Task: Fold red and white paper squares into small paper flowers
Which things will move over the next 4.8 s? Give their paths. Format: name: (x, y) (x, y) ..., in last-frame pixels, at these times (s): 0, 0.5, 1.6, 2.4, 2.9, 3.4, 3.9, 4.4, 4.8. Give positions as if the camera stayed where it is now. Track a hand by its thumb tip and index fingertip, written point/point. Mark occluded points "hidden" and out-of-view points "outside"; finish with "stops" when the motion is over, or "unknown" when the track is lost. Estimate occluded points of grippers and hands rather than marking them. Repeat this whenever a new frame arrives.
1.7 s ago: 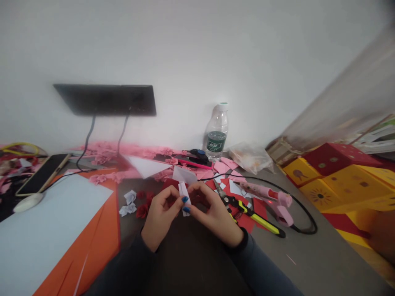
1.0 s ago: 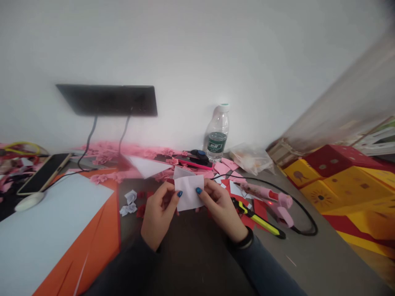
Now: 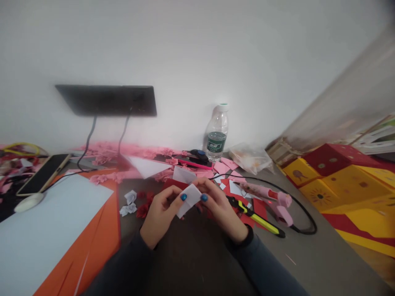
small white paper square: (189, 200) (188, 211) (188, 215) (193, 209) (193, 209) (192, 209) (192, 205) stops
left hand: (187, 193)/(187, 201) (188, 197)/(189, 203) (187, 198)/(187, 209) (201, 214)/(202, 208) (201, 214)/(202, 208) (201, 214)/(201, 209) (203, 212)/(199, 202) (207, 216)/(204, 214) (204, 217)/(206, 215)
right hand: (199, 191)/(192, 191) (188, 202)/(196, 205) (195, 197)/(200, 210) (199, 190)/(203, 203) (198, 190)/(203, 202) (197, 190)/(203, 202) (197, 189)/(199, 201) (197, 189)/(198, 200) (199, 188)/(198, 197)

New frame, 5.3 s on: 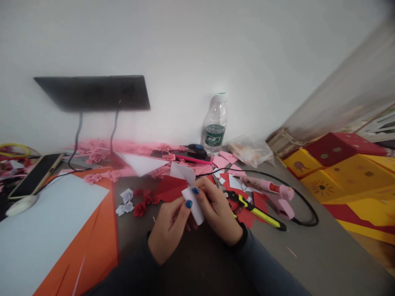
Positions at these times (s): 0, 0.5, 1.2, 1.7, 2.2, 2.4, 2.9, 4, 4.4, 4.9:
small white paper square: (194, 206) (193, 207) (200, 198) (196, 203) (193, 208) (193, 209) (192, 212) (185, 204) (184, 204) (183, 198)
left hand: (194, 201)/(197, 220) (194, 200)/(193, 224) (209, 228)/(206, 247) (198, 211)/(198, 232) (187, 200)/(185, 221) (186, 198)/(184, 218) (188, 200)/(179, 221) (184, 199)/(183, 215) (184, 196)/(185, 203) (180, 193)/(179, 203)
right hand: (195, 187)/(194, 197) (193, 188)/(194, 198) (202, 179)/(202, 190) (197, 184)/(198, 194) (193, 188)/(194, 199) (192, 191)/(193, 200) (192, 191)/(193, 202) (191, 193)/(194, 196) (188, 191)/(192, 196) (178, 208)/(180, 207)

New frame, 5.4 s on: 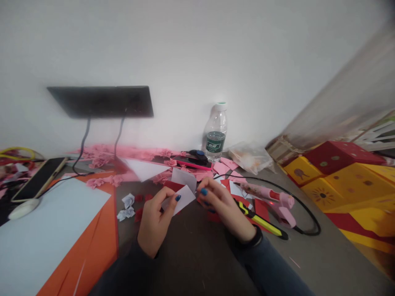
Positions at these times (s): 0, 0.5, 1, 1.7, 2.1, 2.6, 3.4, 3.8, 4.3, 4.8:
small white paper square: (181, 198) (187, 196) (186, 200) (185, 206) (189, 199) (191, 197) (187, 187) (188, 188) (189, 190) (188, 192)
left hand: (176, 195)/(175, 205) (187, 204)/(181, 196) (181, 195)/(185, 199) (180, 195)/(179, 204) (178, 193)/(176, 198) (177, 203)/(184, 196) (176, 197)/(178, 195) (176, 202)/(183, 201) (181, 199)/(183, 199) (179, 202)/(192, 200)
right hand: (200, 188)/(202, 193) (196, 196)/(198, 201) (192, 197)/(196, 204) (191, 197)/(194, 192) (196, 190)/(193, 184) (202, 194)/(200, 197) (198, 193)/(198, 193) (200, 188)/(199, 178) (198, 191)/(204, 188) (195, 195)/(196, 195)

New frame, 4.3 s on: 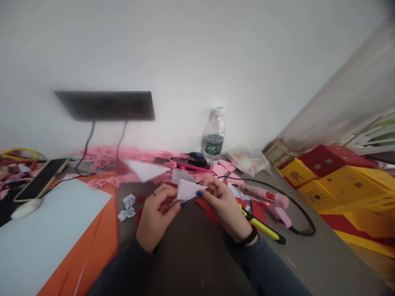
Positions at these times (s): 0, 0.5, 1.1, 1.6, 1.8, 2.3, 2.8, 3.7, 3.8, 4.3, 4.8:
small white paper square: (188, 191) (187, 193) (187, 197) (188, 191) (186, 190) (181, 181) (181, 187) (179, 187) (180, 185) (180, 186) (181, 190)
left hand: (181, 200)/(183, 200) (179, 203)/(191, 201) (184, 202)/(180, 199) (184, 199)/(180, 193) (181, 198)/(176, 192) (169, 189)/(165, 190) (174, 191)/(166, 196) (175, 193)/(172, 188) (173, 191)/(169, 181) (172, 195)/(175, 190) (175, 200)/(182, 201)
right hand: (198, 191)/(203, 188) (194, 196)/(196, 196) (192, 196)/(194, 198) (193, 196)/(198, 196) (193, 194)/(194, 193) (189, 187)/(188, 185) (184, 191)/(187, 194) (189, 194)/(186, 191) (190, 192)/(188, 189) (187, 191)/(187, 189) (186, 192)/(187, 191)

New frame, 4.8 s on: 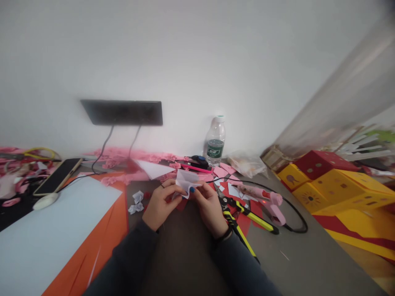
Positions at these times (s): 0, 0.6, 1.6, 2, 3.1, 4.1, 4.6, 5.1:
small white paper square: (186, 187) (185, 186) (186, 186) (187, 185) (187, 192) (185, 194) (186, 196) (175, 186)
left hand: (181, 195)/(187, 196) (180, 192)/(176, 179) (185, 191)/(183, 187) (185, 190)/(183, 187) (180, 187)/(183, 185) (183, 188)/(179, 187) (183, 192)/(185, 193) (169, 182)/(169, 182)
right hand: (191, 188)/(191, 188) (189, 189)/(189, 190) (189, 189)/(190, 192) (190, 190)/(190, 190) (188, 191)/(190, 187) (199, 192)/(190, 195) (190, 193)/(189, 194) (202, 184)/(202, 187)

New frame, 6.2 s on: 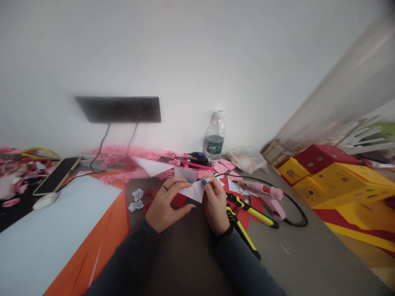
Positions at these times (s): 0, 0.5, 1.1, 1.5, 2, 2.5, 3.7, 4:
small white paper square: (196, 190) (187, 186) (185, 191) (186, 190) (179, 180) (185, 193) (187, 191) (181, 189)
left hand: (190, 201)/(192, 188) (176, 188)/(181, 188) (169, 186)/(178, 187) (182, 189)/(183, 191) (169, 183)/(172, 183) (179, 190)/(183, 192) (178, 192)/(185, 184) (176, 183)/(176, 182)
right hand: (203, 180)/(204, 187) (191, 186)/(192, 181) (199, 187)/(192, 189) (189, 188)/(189, 188) (204, 184)/(204, 184) (192, 188)/(190, 191) (196, 187)/(193, 182) (191, 186)/(192, 187)

